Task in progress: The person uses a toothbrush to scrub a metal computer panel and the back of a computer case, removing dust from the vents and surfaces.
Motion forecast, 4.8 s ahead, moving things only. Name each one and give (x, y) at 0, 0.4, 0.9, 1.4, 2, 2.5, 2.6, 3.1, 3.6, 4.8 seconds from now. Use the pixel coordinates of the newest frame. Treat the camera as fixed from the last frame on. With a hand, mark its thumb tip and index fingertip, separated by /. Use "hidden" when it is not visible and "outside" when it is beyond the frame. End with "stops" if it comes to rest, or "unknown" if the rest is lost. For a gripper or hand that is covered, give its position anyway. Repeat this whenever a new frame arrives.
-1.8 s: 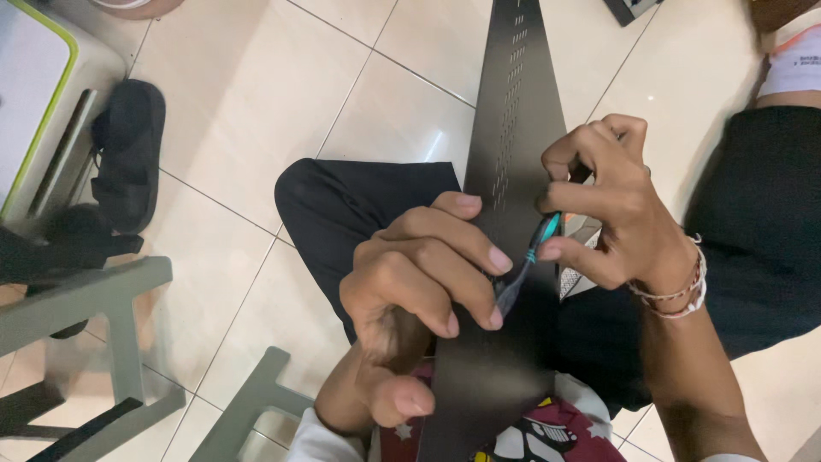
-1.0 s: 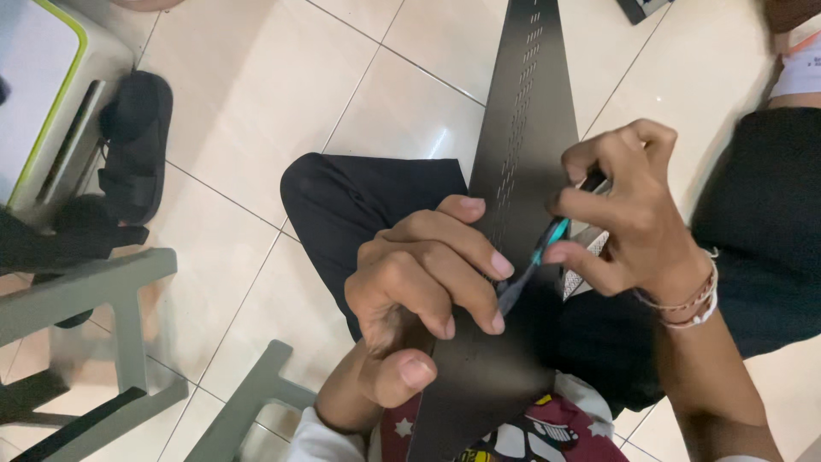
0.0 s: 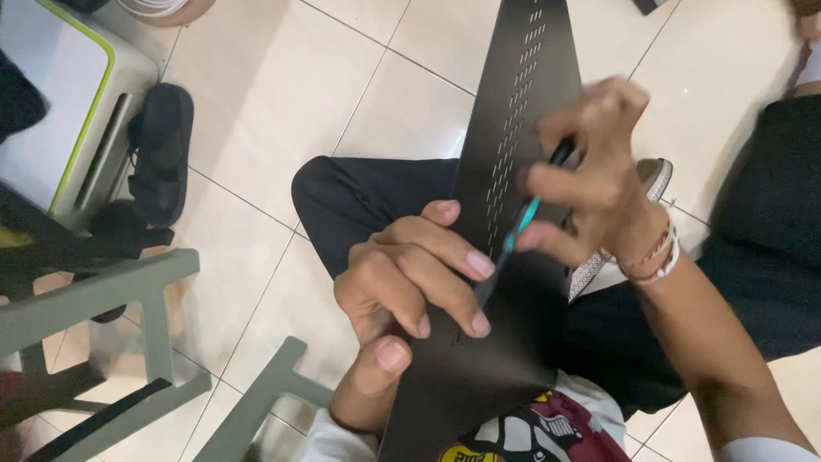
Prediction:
black and teal toothbrush: (516, 234) (504, 268) (522, 255) (519, 271) (554, 251) (623, 244) (606, 280) (565, 274) (553, 238) (493, 212)
black vented metal side panel: (503, 250) (499, 261) (506, 259) (509, 259) (525, 262) (594, 262) (598, 263) (580, 263) (553, 283) (505, 292)
left hand: (405, 352)/(420, 335) (410, 365)/(424, 337) (418, 384)/(433, 349) (427, 386)/(441, 355) (455, 427)/(470, 392) outside/(567, 431) outside/(561, 429) (503, 451)/(496, 407) (455, 408)/(450, 374) (529, 263)/(513, 206)
right hand: (531, 252)/(548, 199) (517, 293)/(522, 232) (533, 272)/(556, 226) (523, 286)/(525, 238) (571, 287)/(584, 216) (651, 283)/(636, 195) (618, 228)/(608, 265) (588, 299)/(574, 240) (575, 268)/(568, 209) (495, 235)/(494, 194)

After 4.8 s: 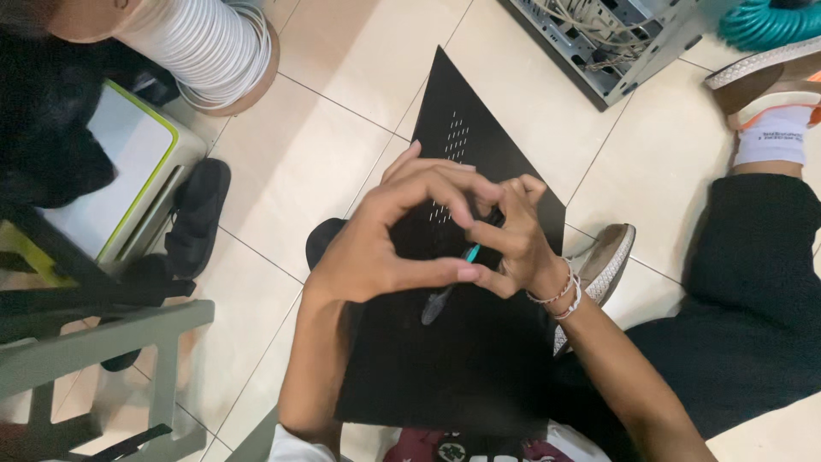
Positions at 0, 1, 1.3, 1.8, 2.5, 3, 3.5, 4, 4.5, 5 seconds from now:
black and teal toothbrush: (470, 258) (486, 279) (496, 268) (480, 265) (491, 235) (503, 192) (484, 215) (508, 273) (500, 278) (497, 255)
black vented metal side panel: (462, 302) (479, 305) (492, 291) (484, 278) (503, 256) (496, 225) (491, 210) (501, 263) (501, 279) (490, 297)
left hand: (479, 280)/(465, 238) (530, 247)/(529, 214) (506, 171)/(507, 178) (512, 166)/(517, 170) (519, 167)/(522, 134) (487, 71)/(489, 63) (508, 129)/(537, 118) (510, 234)/(486, 229) (488, 316)/(574, 224) (538, 269)/(584, 203)
right hand: (470, 275)/(472, 245) (503, 287)/(506, 255) (502, 237)/(511, 231) (491, 233)/(489, 206) (513, 187)/(511, 169) (509, 159)/(522, 147) (502, 168)/(501, 169) (522, 224)/(546, 209) (505, 238)/(521, 196) (507, 220)/(507, 173)

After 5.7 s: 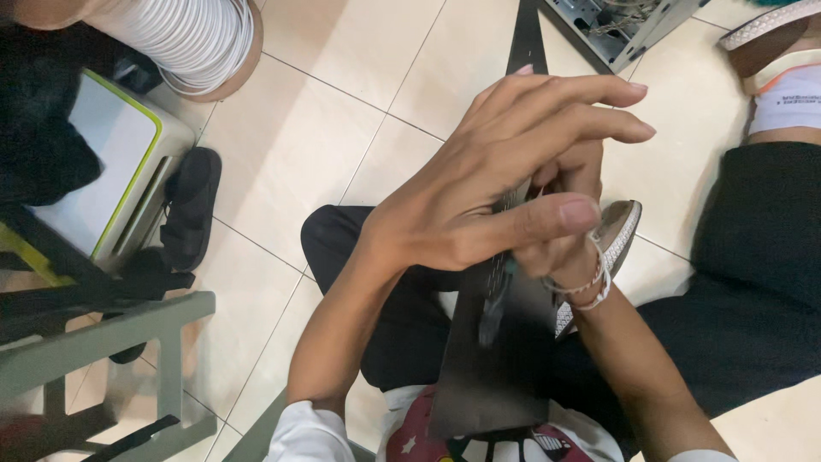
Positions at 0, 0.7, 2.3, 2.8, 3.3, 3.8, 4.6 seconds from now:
black and teal toothbrush: (507, 269) (530, 211) (490, 330) (484, 310) (477, 288) (493, 314) (509, 221)
black vented metal side panel: (507, 282) (516, 282) (495, 315) (485, 321) (469, 314) (460, 325) (472, 283)
left hand: (584, 223)/(646, 146) (570, 239)/(636, 174) (526, 291)/(598, 278) (528, 275)/(611, 265) (507, 253)/(569, 248) (500, 267)/(574, 250) (417, 42)/(454, 50)
right hand: (509, 207)/(518, 168) (521, 244)/(539, 203) (557, 257)/(596, 228) (540, 381)/(569, 367) (484, 352)/(495, 316) (498, 302)/(513, 274) (523, 189)/(557, 174)

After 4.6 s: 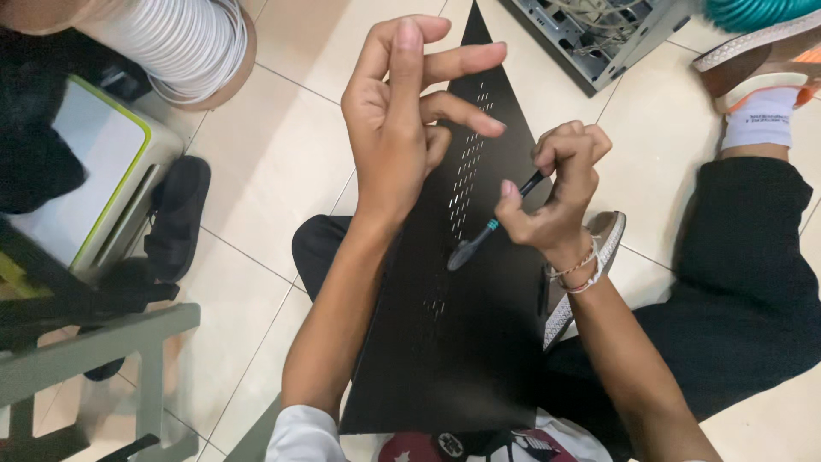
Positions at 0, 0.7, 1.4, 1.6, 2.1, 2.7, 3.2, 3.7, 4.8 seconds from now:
black and teal toothbrush: (498, 221) (473, 253) (487, 78) (470, 119) (508, 135) (585, 208) (584, 207) (814, 195) (768, 186)
black vented metal side panel: (464, 276) (475, 271) (471, 209) (466, 202) (438, 248) (430, 264) (405, 283) (530, 292) (473, 269)
left hand: (413, 41)/(447, 52) (475, 176)/(543, 132) (421, 46)/(447, 49) (439, 56)/(461, 56) (409, 126)/(385, 93) (324, 223)/(295, 169) (240, 291)/(208, 235) (294, 320)/(282, 252) (212, 377)/(194, 292)
right hand: (511, 190)/(543, 175) (485, 205)/(510, 191) (493, 65)/(514, 72) (478, 96)/(497, 109) (514, 112)/(518, 140) (548, 231)/(573, 226) (582, 245)/(604, 257) (762, 233)/(747, 234) (741, 242)/(740, 227)

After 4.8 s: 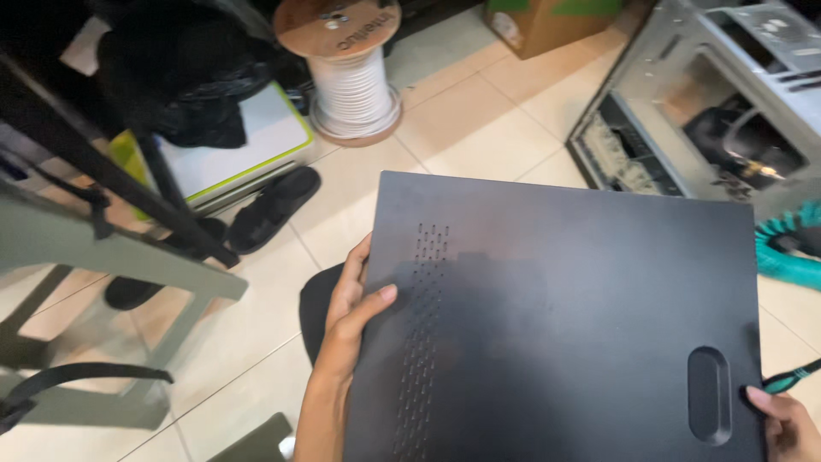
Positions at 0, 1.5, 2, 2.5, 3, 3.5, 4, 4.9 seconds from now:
black and teal toothbrush: (785, 380) outside outside outside outside outside outside (731, 258)
black vented metal side panel: (558, 334) (769, 411) outside outside outside outside outside outside
open gray computer case: (712, 109) (712, 109) (712, 109) (712, 109) (712, 109) (712, 109) (712, 109) outside
left hand: (395, 296)/(389, 240) (589, 282)/(593, 271) (628, 320)/(640, 314) (670, 440)/(656, 413) outside/(642, 426) outside outside (748, 219)/(739, 196)
right hand: (758, 420)/(759, 407) outside outside outside outside outside outside (720, 260)/(744, 234)

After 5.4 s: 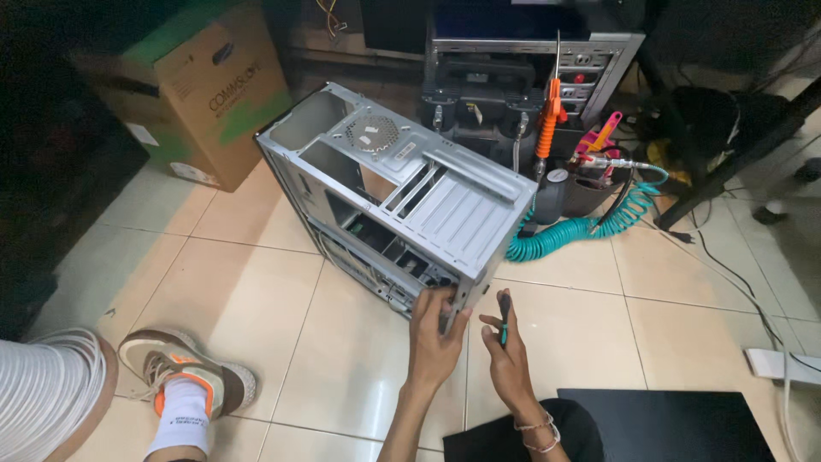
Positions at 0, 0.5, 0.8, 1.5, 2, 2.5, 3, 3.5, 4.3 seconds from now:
black and teal toothbrush: (504, 330) (531, 386) (590, 407) outside (605, 442) (588, 407) (563, 447) (555, 435) (585, 396)
open gray computer case: (395, 199) (407, 251) (407, 288) (402, 295) (391, 304) (356, 317) (362, 319) stops
left hand: (469, 316)/(461, 304) (414, 423)/(404, 418) outside (445, 439)/(432, 352) (438, 408)/(410, 324) (406, 388)/(392, 340) (396, 394)/(370, 323) (398, 395)/(381, 333) (413, 384)/(449, 337)
right hand: (487, 332)/(509, 297) (508, 375)/(519, 341) (555, 394)/(549, 358) outside outside outside/(631, 458) outside outside (619, 446)/(620, 413)

